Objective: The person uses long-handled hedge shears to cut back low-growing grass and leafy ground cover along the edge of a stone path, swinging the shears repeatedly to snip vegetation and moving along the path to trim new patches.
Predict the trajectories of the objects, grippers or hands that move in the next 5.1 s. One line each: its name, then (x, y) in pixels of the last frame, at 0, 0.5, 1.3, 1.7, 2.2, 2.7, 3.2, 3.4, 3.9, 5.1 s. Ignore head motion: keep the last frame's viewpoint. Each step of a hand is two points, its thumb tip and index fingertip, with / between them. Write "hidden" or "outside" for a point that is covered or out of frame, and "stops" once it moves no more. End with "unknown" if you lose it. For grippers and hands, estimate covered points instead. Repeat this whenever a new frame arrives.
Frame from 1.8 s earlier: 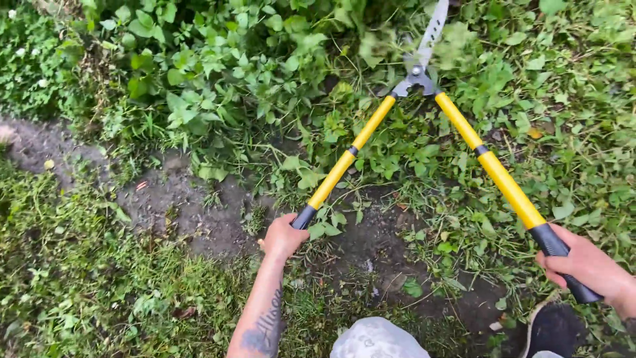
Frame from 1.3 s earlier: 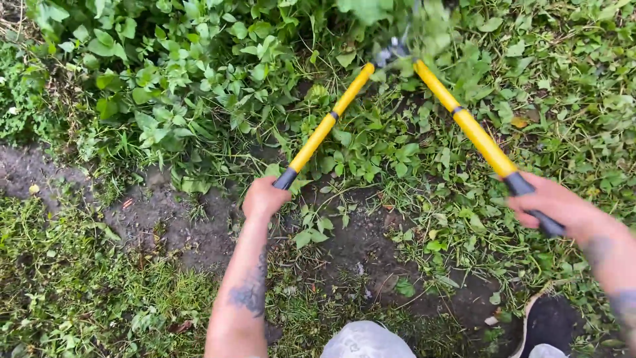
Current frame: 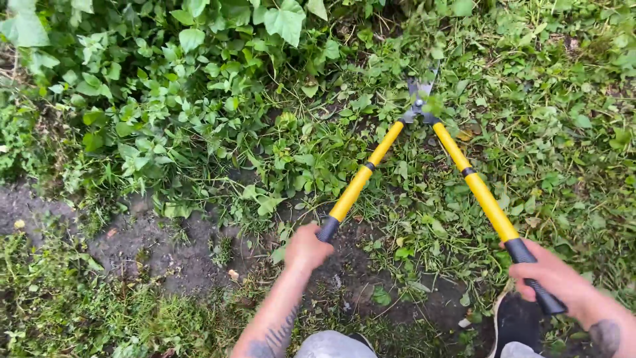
yellow-handled hedge shears: (418, 110) (398, 127) (389, 140) (384, 144) (385, 147) (383, 146) (384, 146) (385, 147) (386, 148) (389, 143)
left hand: (330, 251)/(322, 237) (366, 278)/(352, 270) (328, 260)/(311, 252) (336, 262)/(313, 253) (336, 264)/(314, 254) (338, 265)/(312, 255) stops
right hand: (507, 269)/(500, 251) (452, 271)/(456, 260) (397, 278)/(404, 274) (402, 278)/(408, 274) stops

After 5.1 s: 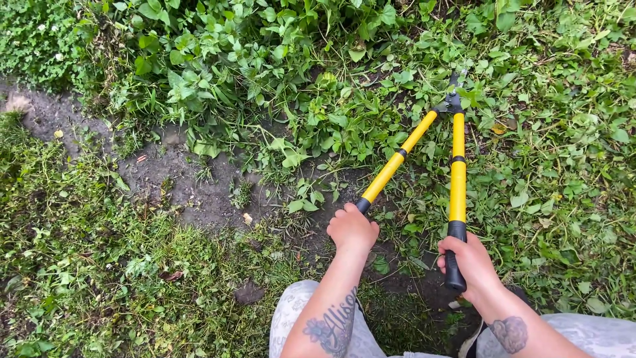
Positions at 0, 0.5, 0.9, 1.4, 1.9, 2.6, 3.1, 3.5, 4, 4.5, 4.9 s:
yellow-handled hedge shears: (451, 105) (449, 107) (450, 105) (461, 102) (469, 101) (473, 97) (497, 117) (525, 108) (499, 122) (473, 138) (497, 142)
left hand: (374, 225)/(347, 212) (374, 224)/(345, 210) (374, 224)/(346, 210) (377, 222)/(350, 208) (381, 223)/(354, 211) (378, 215)/(361, 205) (344, 217)/(342, 199) (358, 188)/(355, 171) (423, 263)/(413, 260) (440, 285)/(429, 283) (473, 298)/(460, 292)
right hand: (442, 243)/(446, 242) (442, 242)/(445, 241) (444, 241)/(446, 241) (445, 242)/(449, 240) (448, 242)/(453, 241) (458, 238)/(473, 234) (632, 297)/(619, 262) outside (513, 253)/(516, 233) (556, 295)/(566, 266) (589, 308)/(598, 280)

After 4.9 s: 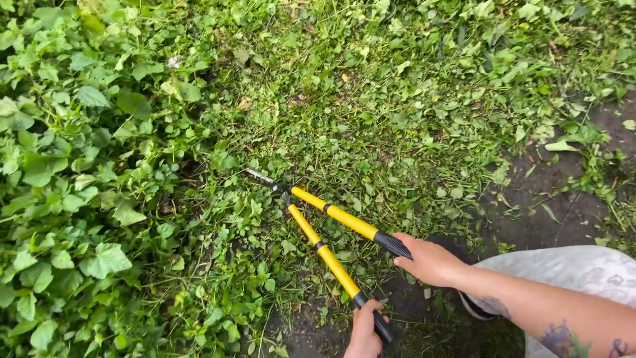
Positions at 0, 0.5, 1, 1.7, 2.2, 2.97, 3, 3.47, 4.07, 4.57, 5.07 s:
yellow-handled hedge shears: (281, 191) (294, 168) (271, 160) (278, 170) (273, 168) (272, 163) (273, 164) (263, 161) (273, 165) (290, 170) (255, 118)
left hand: (377, 303)/(369, 305) (370, 287)/(363, 286) (337, 275)/(326, 274) (308, 302)/(298, 299) (233, 307)/(229, 303) (304, 283)/(296, 281) (305, 284)/(297, 282) (310, 285)/(303, 277) (339, 288)/(328, 289) (265, 349)/(258, 341) (223, 258)/(219, 253)
right hand: (397, 264)/(394, 236) (395, 250)/(397, 224) (380, 235)/(394, 224) (430, 213)/(414, 192) (443, 174)/(422, 152) (383, 243)/(387, 226) (384, 243)/(388, 227) (385, 215)/(393, 213) (386, 238)/(395, 233) (477, 198)/(463, 188) (416, 134)/(405, 127)

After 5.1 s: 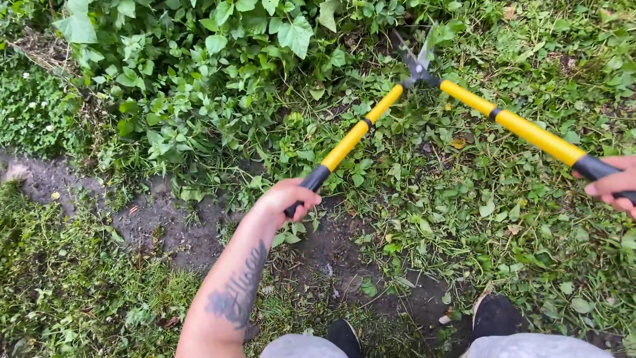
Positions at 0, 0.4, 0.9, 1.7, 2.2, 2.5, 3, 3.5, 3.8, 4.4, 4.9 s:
yellow-handled hedge shears: (419, 76) (413, 66) (398, 103) (411, 124) (421, 121) (420, 98) (426, 46) (402, 56) (364, 81) (367, 48) (342, 98)
left hand: (317, 201)/(314, 193) (341, 183)/(335, 179) (343, 249)/(337, 240) (317, 268)/(316, 255) (393, 276)/(383, 268) (330, 252)/(324, 245) (339, 163)/(334, 163) (326, 202)/(323, 197) (286, 235)/(286, 225) (331, 186)/(326, 181) (263, 265)/(259, 248)
right hand: (586, 190)/(574, 172) (500, 197)/(506, 189) (509, 233)/(514, 218) (575, 257)/(594, 251) (522, 264)/(536, 257) (588, 250)/(583, 228) (539, 154)/(545, 151) (528, 191)/(532, 180) (531, 192)/(535, 178) (436, 169)/(443, 162) (530, 212)/(518, 188)

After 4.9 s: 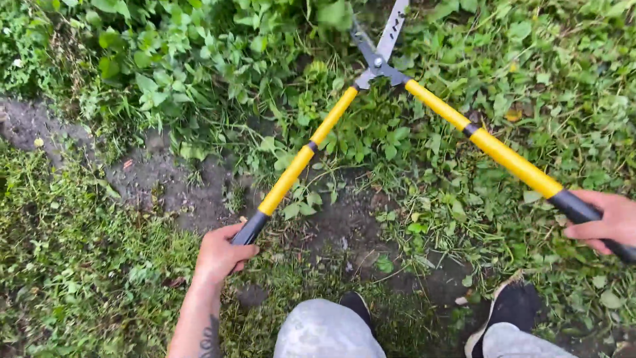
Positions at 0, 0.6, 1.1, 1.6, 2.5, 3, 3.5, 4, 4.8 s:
yellow-handled hedge shears: (379, 70) (356, 78) (365, 126) (358, 116) (326, 75) (325, 100) (287, 139) (289, 147) (271, 49)
left hand: (260, 251)/(256, 231) (329, 239)/(321, 227) (259, 285)/(257, 271) (258, 286)/(259, 265) (310, 244)/(301, 236) (257, 285)/(252, 264) (253, 300)/(248, 282) (282, 317)/(272, 300) (208, 208)/(205, 186)
right hand: (558, 237)/(548, 207) (413, 229)/(422, 216) (566, 266)/(549, 227) (544, 268)/(539, 242) (385, 238)/(395, 223) (511, 232)/(500, 204) (437, 232)/(433, 208) (358, 298)/(370, 283) (463, 127)/(453, 109)

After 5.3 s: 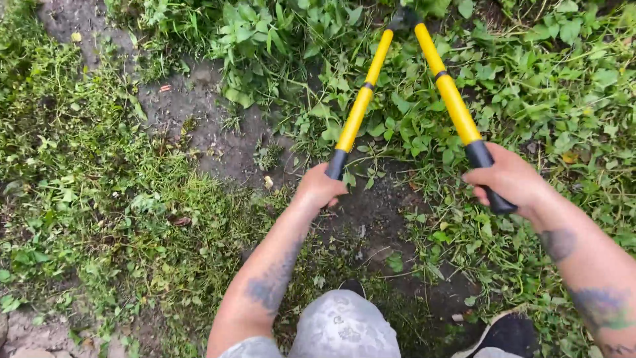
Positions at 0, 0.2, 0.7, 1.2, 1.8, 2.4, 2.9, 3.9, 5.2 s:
yellow-handled hedge shears: (403, 18) (401, 38) (412, 11) (407, 27) outside (433, 75) (471, 68) (437, 152) (514, 103)
left hand: (339, 189)/(334, 174) (280, 190)/(277, 174) (346, 167)/(339, 159) (303, 165)/(299, 155) (377, 146)/(370, 144) (281, 187)/(280, 168) (364, 200)/(358, 185) (257, 253)/(259, 225) (346, 214)/(345, 194)
right hand: (468, 179)/(471, 160) (534, 197)/(527, 167) (440, 156)/(448, 145) (485, 179)/(483, 160) (440, 113)/(449, 105) (572, 254)/(560, 222) (463, 230)/(468, 210) outside/(563, 319) (568, 301)/(554, 270)

